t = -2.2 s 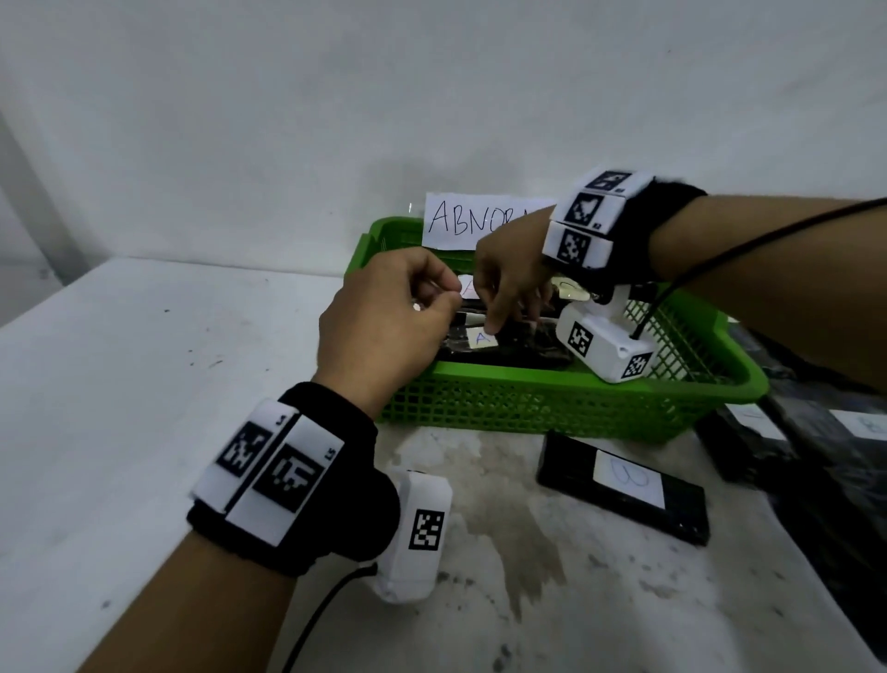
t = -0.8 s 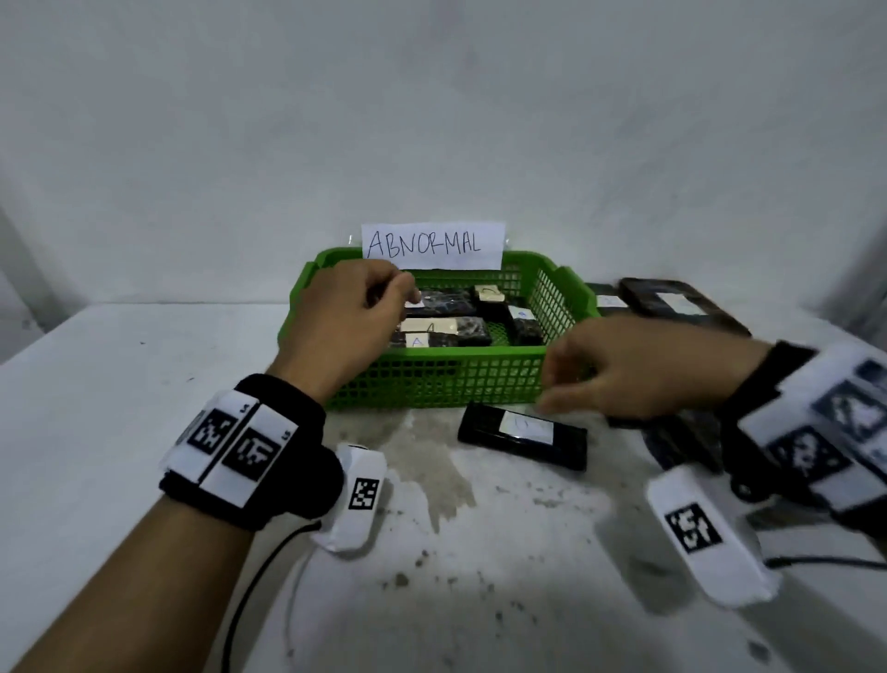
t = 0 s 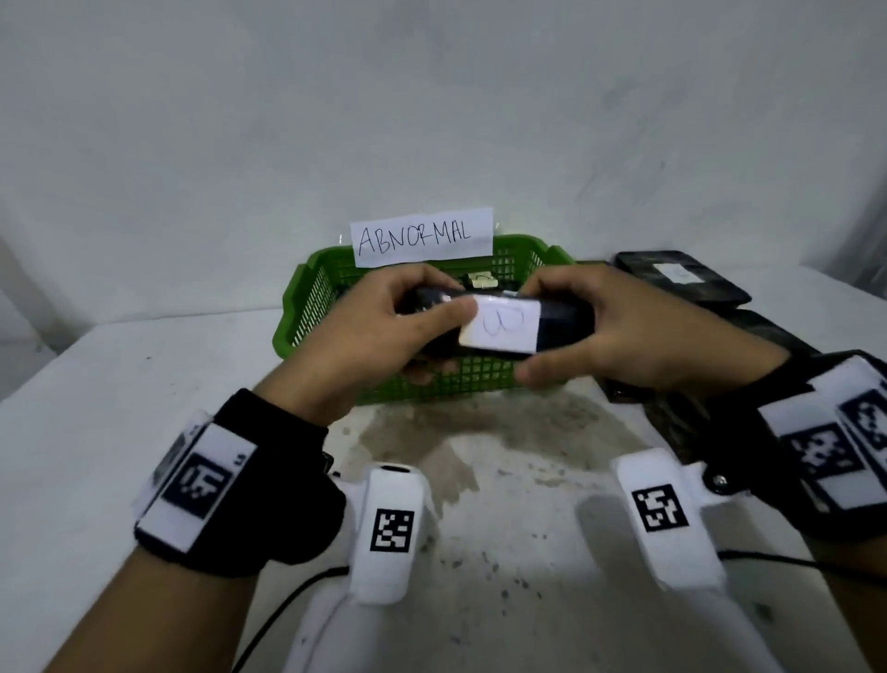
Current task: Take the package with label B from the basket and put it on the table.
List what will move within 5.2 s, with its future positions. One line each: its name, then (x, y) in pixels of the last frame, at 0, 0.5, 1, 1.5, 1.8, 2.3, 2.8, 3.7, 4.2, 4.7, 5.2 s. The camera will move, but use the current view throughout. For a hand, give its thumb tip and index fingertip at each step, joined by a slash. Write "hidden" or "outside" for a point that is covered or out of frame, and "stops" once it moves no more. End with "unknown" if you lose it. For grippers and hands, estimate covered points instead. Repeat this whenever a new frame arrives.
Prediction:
slim black package with white label B: (499, 323) (496, 257) (482, 249) (491, 256) (486, 254) (477, 283) (498, 264) (494, 274) (499, 276) (492, 269) (491, 272)
left hand: (471, 296)/(469, 297) (474, 258)/(459, 246) (461, 254)/(443, 245) (476, 260)/(453, 255) (469, 252)/(453, 228) (463, 276)/(457, 231) (477, 258)/(468, 264) (457, 268)/(453, 246) (478, 284)/(452, 241) (478, 272)/(455, 249) (479, 269)/(469, 266)
right hand: (509, 377)/(515, 322) (511, 248)/(526, 231) (490, 243)/(516, 226) (514, 251)/(537, 229) (503, 263)/(529, 218) (489, 290)/(492, 254) (511, 285)/(521, 248) (491, 298)/(502, 241) (505, 268)/(515, 246) (503, 237)/(488, 260) (497, 264)/(510, 255)

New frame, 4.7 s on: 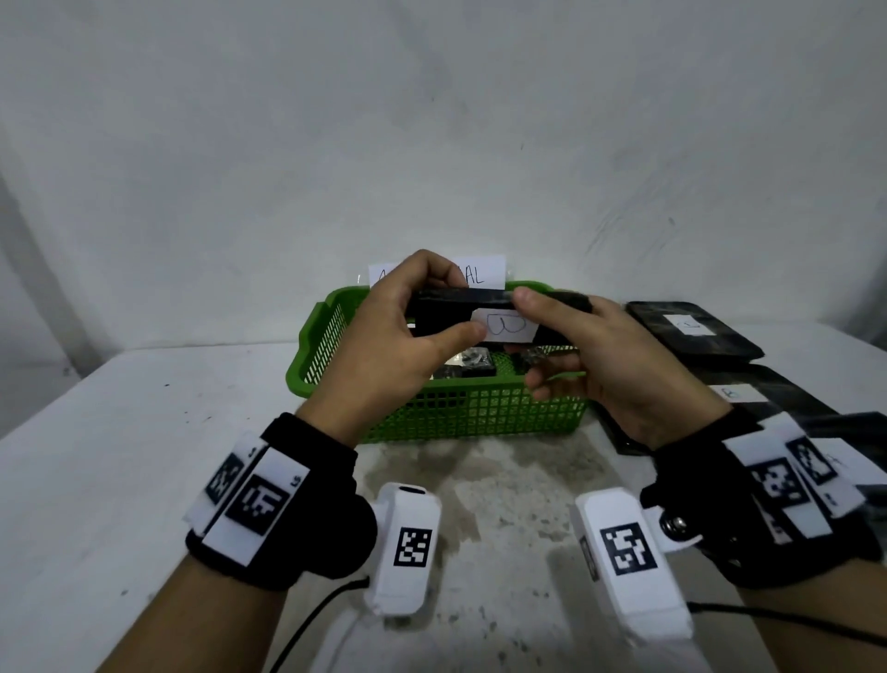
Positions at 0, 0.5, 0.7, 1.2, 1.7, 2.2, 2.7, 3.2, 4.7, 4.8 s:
slim black package with white label B: (500, 318) (499, 321) (501, 320) (497, 329) (498, 327) (512, 318) (514, 318) (497, 316) (504, 345) (499, 347)
left hand: (486, 321)/(464, 298) (487, 318)/(477, 315) (481, 305)/(475, 299) (486, 336)/(468, 290) (478, 330)/(475, 308) (490, 332)/(479, 323) (461, 283)/(513, 307) (458, 274)/(513, 300) (511, 371)/(499, 318) (507, 371)/(499, 318)
right hand: (511, 289)/(497, 310) (504, 314)/(518, 305) (511, 325)/(519, 284) (509, 329)/(528, 287) (517, 303)/(518, 309) (516, 309)/(535, 276) (531, 310)/(521, 310) (520, 321)/(501, 303) (505, 340)/(518, 276) (499, 341)/(515, 276)

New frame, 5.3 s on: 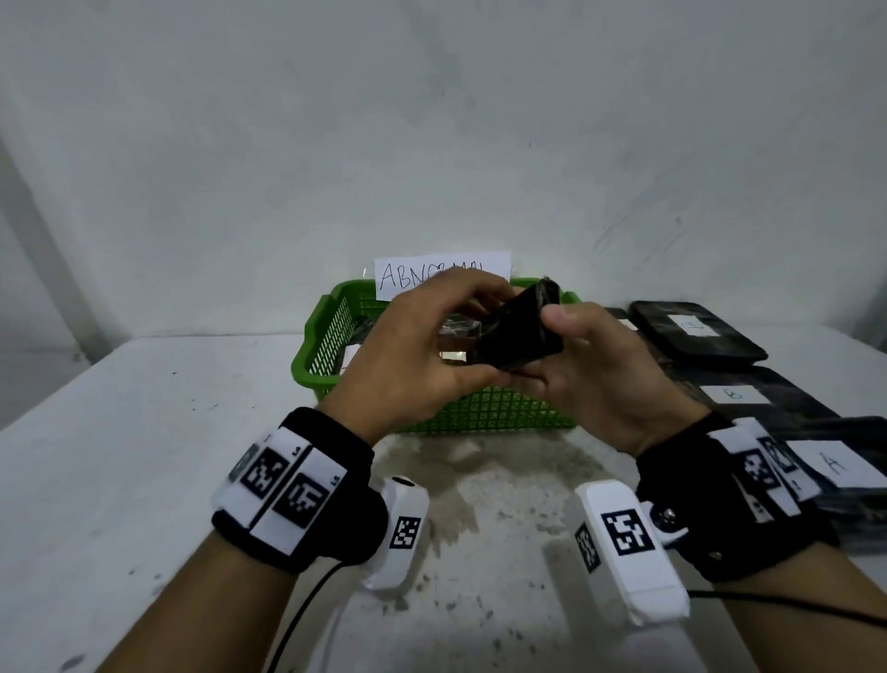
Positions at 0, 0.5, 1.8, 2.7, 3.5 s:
slim black package with white label B: (517, 329) (497, 329) (495, 320) (650, 501) (663, 506)
left hand: (519, 376)/(512, 295) (503, 321)/(507, 316) (480, 354)/(511, 301) (670, 432)/(650, 398) (633, 410)/(632, 424)
right hand: (534, 322)/(490, 301) (489, 389)/(511, 244) (549, 267)/(528, 250) (637, 622)/(645, 429) (654, 567)/(668, 504)

